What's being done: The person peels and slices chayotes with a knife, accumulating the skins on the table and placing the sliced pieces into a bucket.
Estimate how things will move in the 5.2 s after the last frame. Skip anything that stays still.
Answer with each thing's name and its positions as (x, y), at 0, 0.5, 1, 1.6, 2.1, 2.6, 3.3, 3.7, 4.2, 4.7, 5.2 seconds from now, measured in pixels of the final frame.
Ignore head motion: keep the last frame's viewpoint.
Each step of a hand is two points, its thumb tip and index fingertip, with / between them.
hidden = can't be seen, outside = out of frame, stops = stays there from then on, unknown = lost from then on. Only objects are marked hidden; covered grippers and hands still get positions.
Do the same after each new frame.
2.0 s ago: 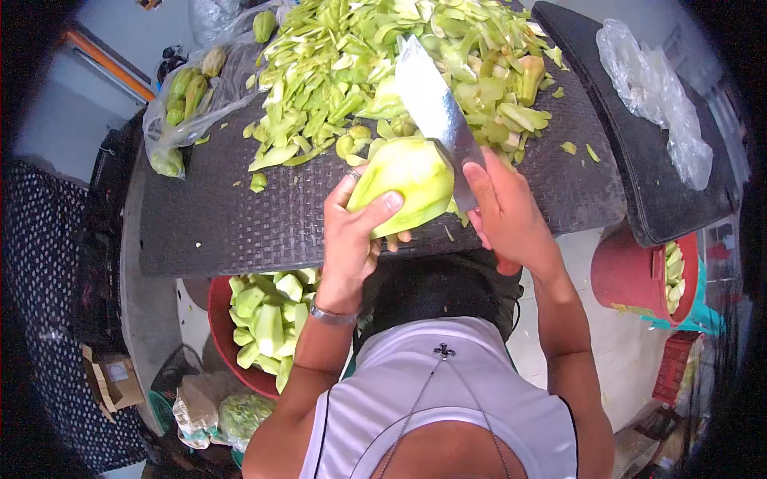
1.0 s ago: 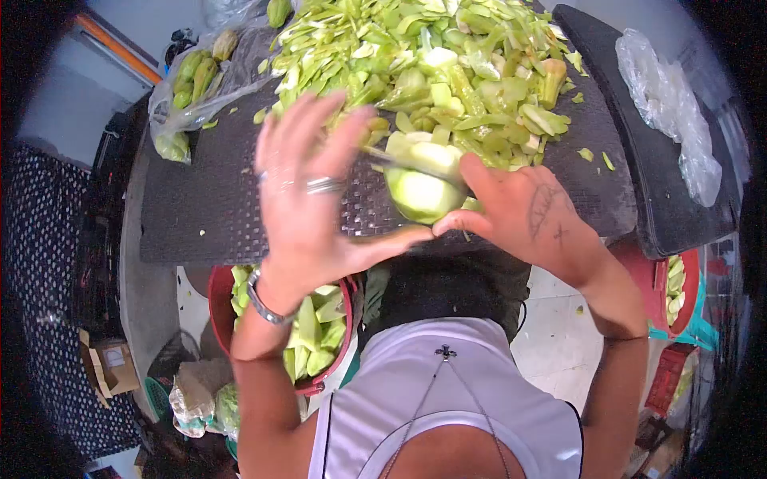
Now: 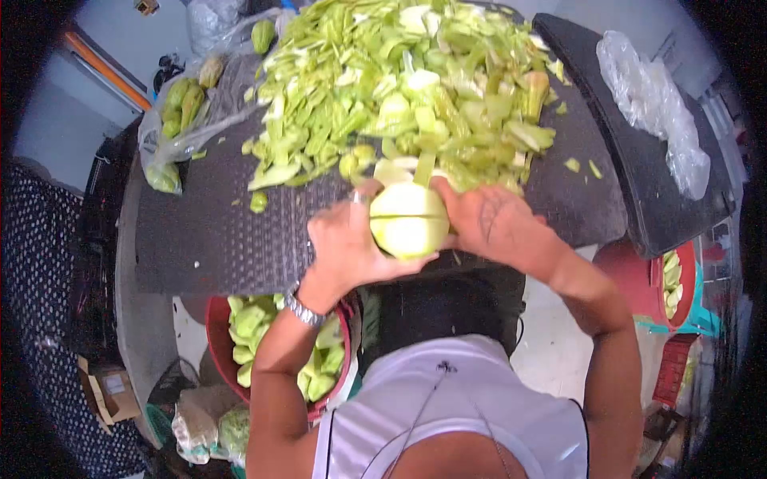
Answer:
large knife with red handle: (419, 217) (406, 217) (413, 196) (457, 154) (534, 105) (494, 177) (471, 203) (466, 197) (453, 191) (455, 197) (482, 184)
peeled chayote half: (409, 234) (382, 222) (374, 192) (358, 202) (368, 190) (417, 186) (408, 185) (416, 195) (424, 212) (432, 217) (408, 197)
peeled chayote half: (409, 200) (391, 188) (411, 174) (430, 161) stops
left hand: (427, 250)/(380, 179) (409, 214)/(399, 172) (405, 189)/(378, 141) (370, 210)/(352, 185) (313, 180)/(375, 150) (373, 159)/(424, 139) (365, 161)/(400, 140) (379, 170)/(413, 150) (395, 172)/(444, 151) (399, 179)/(451, 160) (343, 175)/(410, 141)
right hand: (453, 221)/(438, 172) (442, 255)/(448, 220) (409, 225)/(426, 209) (482, 177)/(470, 209) (547, 140)/(558, 142) (501, 227)/(494, 221) (482, 258)/(485, 251) (471, 255)/(478, 242) (464, 249)/(466, 228) (468, 246)/(469, 216) (487, 215)/(462, 214)

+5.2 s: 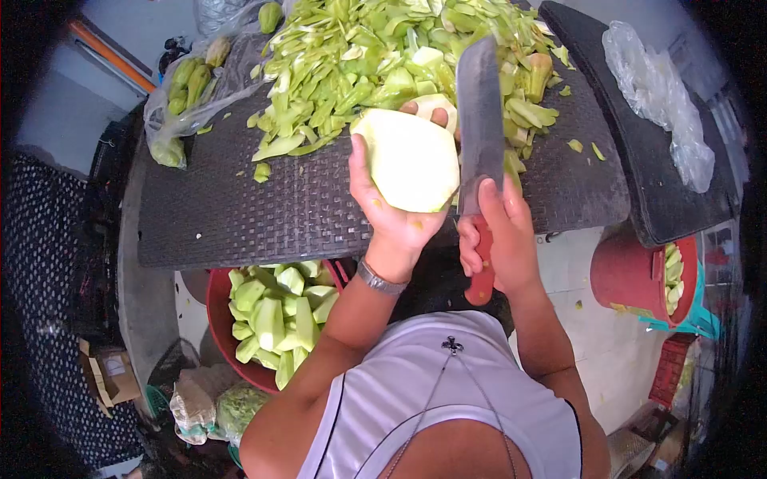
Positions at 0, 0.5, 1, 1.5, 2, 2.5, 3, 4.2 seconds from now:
large knife with red handle: (482, 150) (390, 191) (382, 185) (391, 163) (381, 142) (388, 132) (457, 129) (449, 163)
peeled chayote half: (409, 159) (395, 144) (396, 150) (406, 163) (372, 150) (377, 150) (374, 143) (391, 143)
left hand: (345, 137)/(411, 106) (309, 135)/(389, 99) (316, 142)/(389, 107) (328, 149)/(393, 117) (407, 156)/(371, 120) (434, 162)/(379, 115) (340, 123)/(375, 112) (342, 116)/(380, 98)
right hand: (486, 179)/(462, 179) (421, 248)/(452, 225) (420, 231)/(446, 220) (428, 205)/(462, 156) (427, 191)/(421, 145) (441, 181)/(426, 146) (473, 187)/(467, 186) (467, 200)/(464, 216)

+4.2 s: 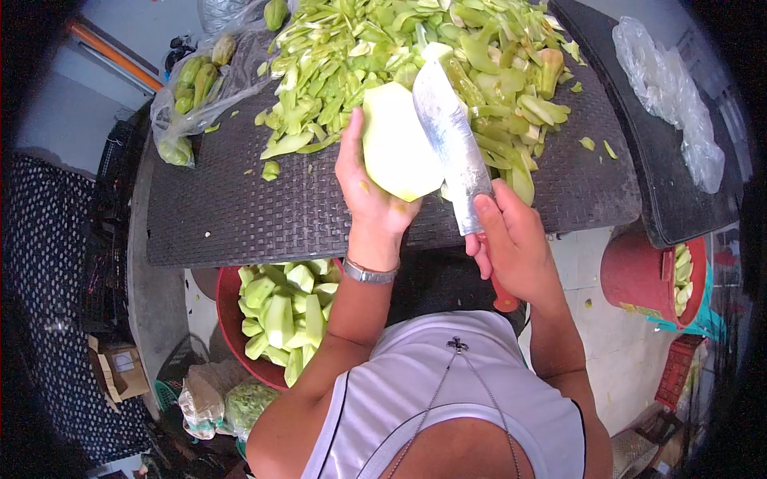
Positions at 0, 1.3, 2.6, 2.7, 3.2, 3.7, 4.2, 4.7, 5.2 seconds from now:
large knife with red handle: (460, 162) (456, 161) (452, 167) (450, 164) (522, 50) (559, 82) (540, 105) (506, 100) (485, 113)
peeled chayote half: (400, 141) (423, 164) (433, 175) (429, 170) (223, 259) (276, 293) stops
peeled chayote half: (433, 117) (433, 117) (433, 117) (433, 117) (433, 117) (433, 117) (441, 127) (413, 116) (408, 118)
left hand: (350, 114)/(389, 95) (396, 115)/(445, 108) (416, 144)/(448, 123) (402, 135)/(439, 120) (245, 256)/(227, 241) (268, 273)/(255, 267) (464, 136)/(433, 89) (436, 135)/(467, 91) (429, 98)/(425, 66)
right hand: (479, 200)/(475, 217) (469, 197)/(461, 211) (463, 186)/(449, 216) (473, 177)/(462, 215) (503, 77)/(528, 65) (541, 112)/(549, 106) (527, 145)/(532, 136) (478, 119)/(483, 122) (468, 115)/(471, 135)

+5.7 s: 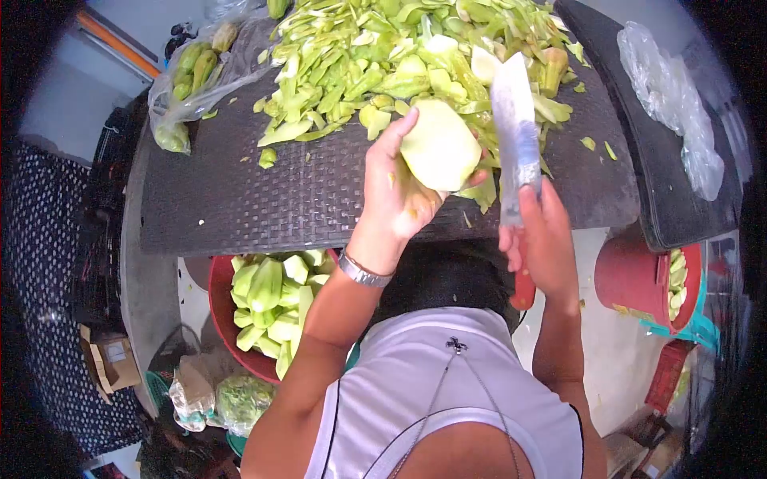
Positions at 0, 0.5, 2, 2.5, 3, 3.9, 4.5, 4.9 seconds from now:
large knife with red handle: (519, 156) (500, 168) (466, 148) (410, 179) (401, 181) (402, 134) (454, 156) (453, 156)
peeled chayote half: (440, 145) (437, 139) (413, 158) (383, 137) (393, 144) (389, 147) (400, 145) (419, 148)
left hand: (405, 109)/(449, 109) (397, 113)/(436, 99) (377, 142)/(416, 119) (316, 133)/(386, 98) (329, 132)/(399, 105) (399, 164)/(392, 137) (360, 136)/(393, 113) (389, 142)/(429, 127)
right hand: (524, 185)/(508, 194) (507, 214)/(493, 212) (483, 168)/(452, 175) (439, 230)/(463, 204) (426, 226)/(453, 204) (439, 188)/(434, 145) (478, 188)/(470, 209) (461, 188)/(452, 204)

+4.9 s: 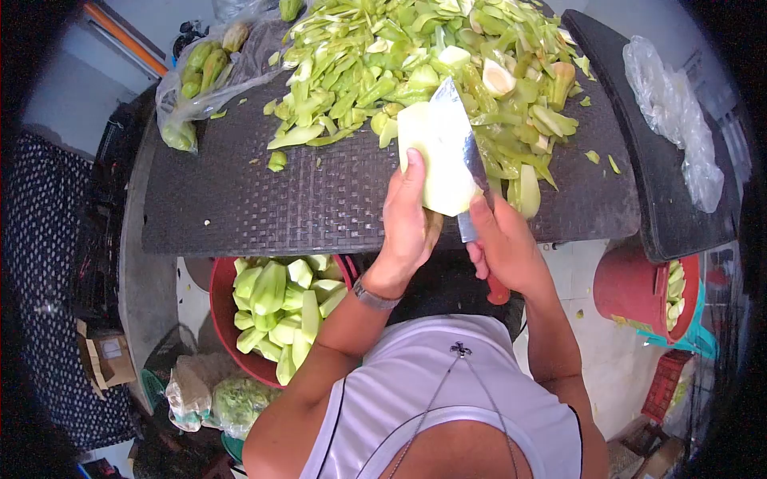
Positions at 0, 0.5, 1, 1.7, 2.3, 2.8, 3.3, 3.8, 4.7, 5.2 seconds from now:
large knife with red handle: (465, 168) (456, 160) (497, 70) (471, 83) (551, 109) (575, 97) (520, 101) (550, 92) (448, 236) (532, 151)
peeled chayote half: (434, 158) (424, 156) (242, 213) (228, 269) hidden hidden hidden hidden hidden hidden
green unpeeled chayote: (290, 8) (290, 8) (290, 8) (290, 8) (288, 0) (286, 7) (281, 16) (472, 158) (483, 175) (441, 162)
left hand: (405, 152)/(443, 138) (412, 149)/(433, 142) (252, 223)/(244, 209) (172, 189)/(167, 185) (289, 3)/outside (296, 6)/outside (282, 4)/(274, 6) (473, 158)/(473, 140) (500, 198)/(481, 156) (468, 176)/(440, 138)
right hand: (472, 199)/(462, 214) (466, 183)/(465, 234) (499, 112)/(518, 107) (474, 121)/(489, 117) (535, 142)/(537, 138) (554, 126)/(555, 128) (507, 147)/(505, 149) (518, 118)/(507, 120) (518, 214)/(533, 202) (559, 150)/(564, 155)

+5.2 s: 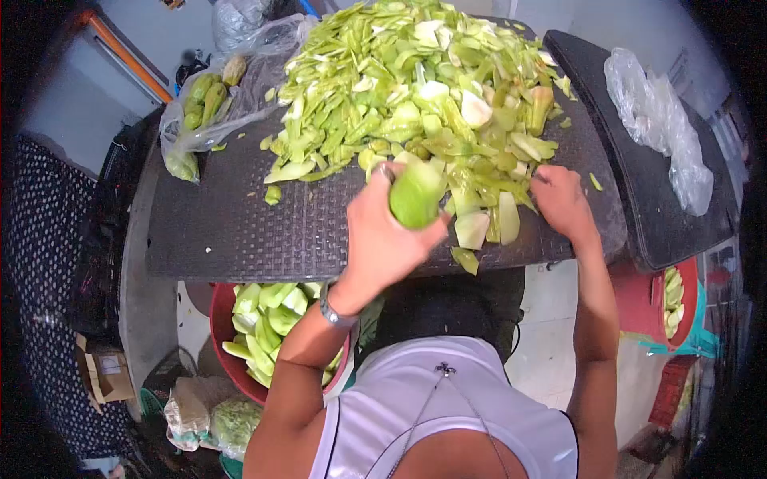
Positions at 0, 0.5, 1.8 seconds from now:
large knife with red handle: (509, 177) (506, 154) (497, 153)
left hand: (441, 207)/(414, 174) (409, 183)/(425, 164) (437, 211)/(406, 147)
right hand: (535, 174)/(541, 178) (522, 192)/(528, 198) (522, 183)/(527, 188)

